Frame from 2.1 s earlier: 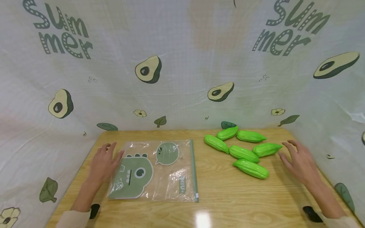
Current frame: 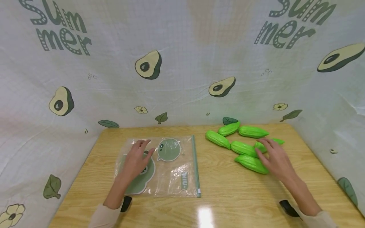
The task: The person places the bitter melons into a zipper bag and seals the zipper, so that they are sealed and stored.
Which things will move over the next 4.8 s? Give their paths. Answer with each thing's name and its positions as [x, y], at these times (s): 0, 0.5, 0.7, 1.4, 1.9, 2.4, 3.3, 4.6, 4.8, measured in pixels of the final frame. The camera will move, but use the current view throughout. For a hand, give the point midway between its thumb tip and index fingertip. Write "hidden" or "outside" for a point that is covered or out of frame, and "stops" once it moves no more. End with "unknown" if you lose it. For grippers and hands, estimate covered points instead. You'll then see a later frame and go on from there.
left hand: [151, 147] [160, 146] [163, 146] [173, 146] [181, 146] [188, 148] [196, 154] [196, 162] [195, 162]
right hand: [260, 147] [251, 149] [247, 149] [236, 149] [229, 150] [223, 151] [213, 156] [210, 160] [209, 159]

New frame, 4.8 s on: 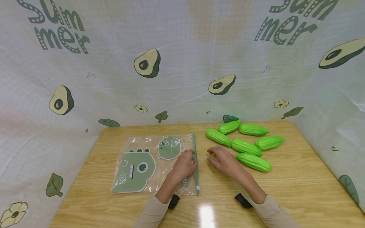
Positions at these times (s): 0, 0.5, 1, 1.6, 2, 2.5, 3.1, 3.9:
clear zipper bag with green dinosaur print: [157, 164] [157, 163] [158, 162] [159, 162] [158, 161] [160, 160] [160, 158] [160, 156]
left hand: [195, 160] [195, 159] [195, 159] [196, 160] [196, 160] [195, 163] [191, 162] [187, 159]
right hand: [209, 157] [207, 157] [204, 159] [201, 160] stops

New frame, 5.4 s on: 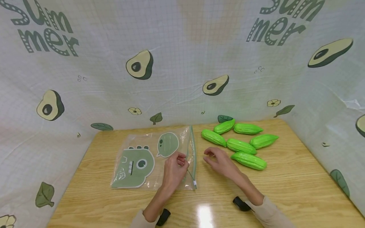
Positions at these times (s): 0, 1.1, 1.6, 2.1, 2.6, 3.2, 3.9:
green bitter melon: [249, 161] [249, 161] [249, 161] [249, 161] [248, 160] [245, 158] [239, 158]
right hand: [206, 158] [222, 158] [231, 159] [238, 159] [242, 159] [241, 156] [238, 151]

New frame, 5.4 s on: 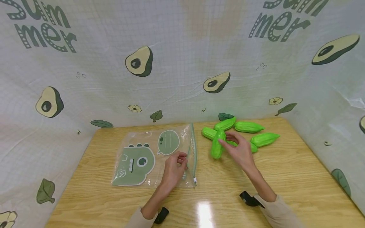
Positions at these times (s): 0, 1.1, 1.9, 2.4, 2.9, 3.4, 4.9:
green bitter melon: [218, 144] [204, 143] [199, 144] [198, 145] [196, 145] [192, 147] [184, 148]
right hand: [224, 138] [211, 137] [206, 137] [204, 138] [203, 138] [202, 141] [197, 146]

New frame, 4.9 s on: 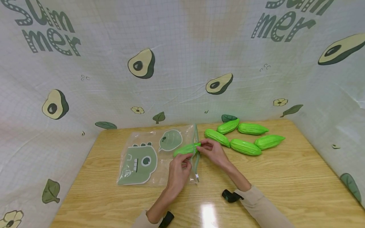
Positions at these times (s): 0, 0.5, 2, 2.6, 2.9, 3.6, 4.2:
green bitter melon: [186, 150] [183, 151] [177, 153] [175, 154] stops
right hand: [199, 147] [197, 147] [192, 151] [191, 151] [190, 151] [192, 150] [200, 148]

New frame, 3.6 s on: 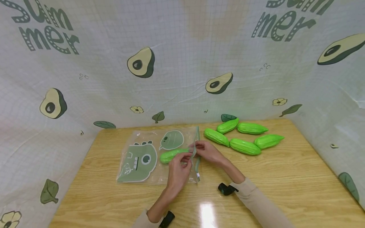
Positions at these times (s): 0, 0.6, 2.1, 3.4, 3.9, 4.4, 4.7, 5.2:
right hand: [192, 150] [200, 148] [222, 138] [221, 139] [221, 138] [221, 137] [220, 138] [217, 140]

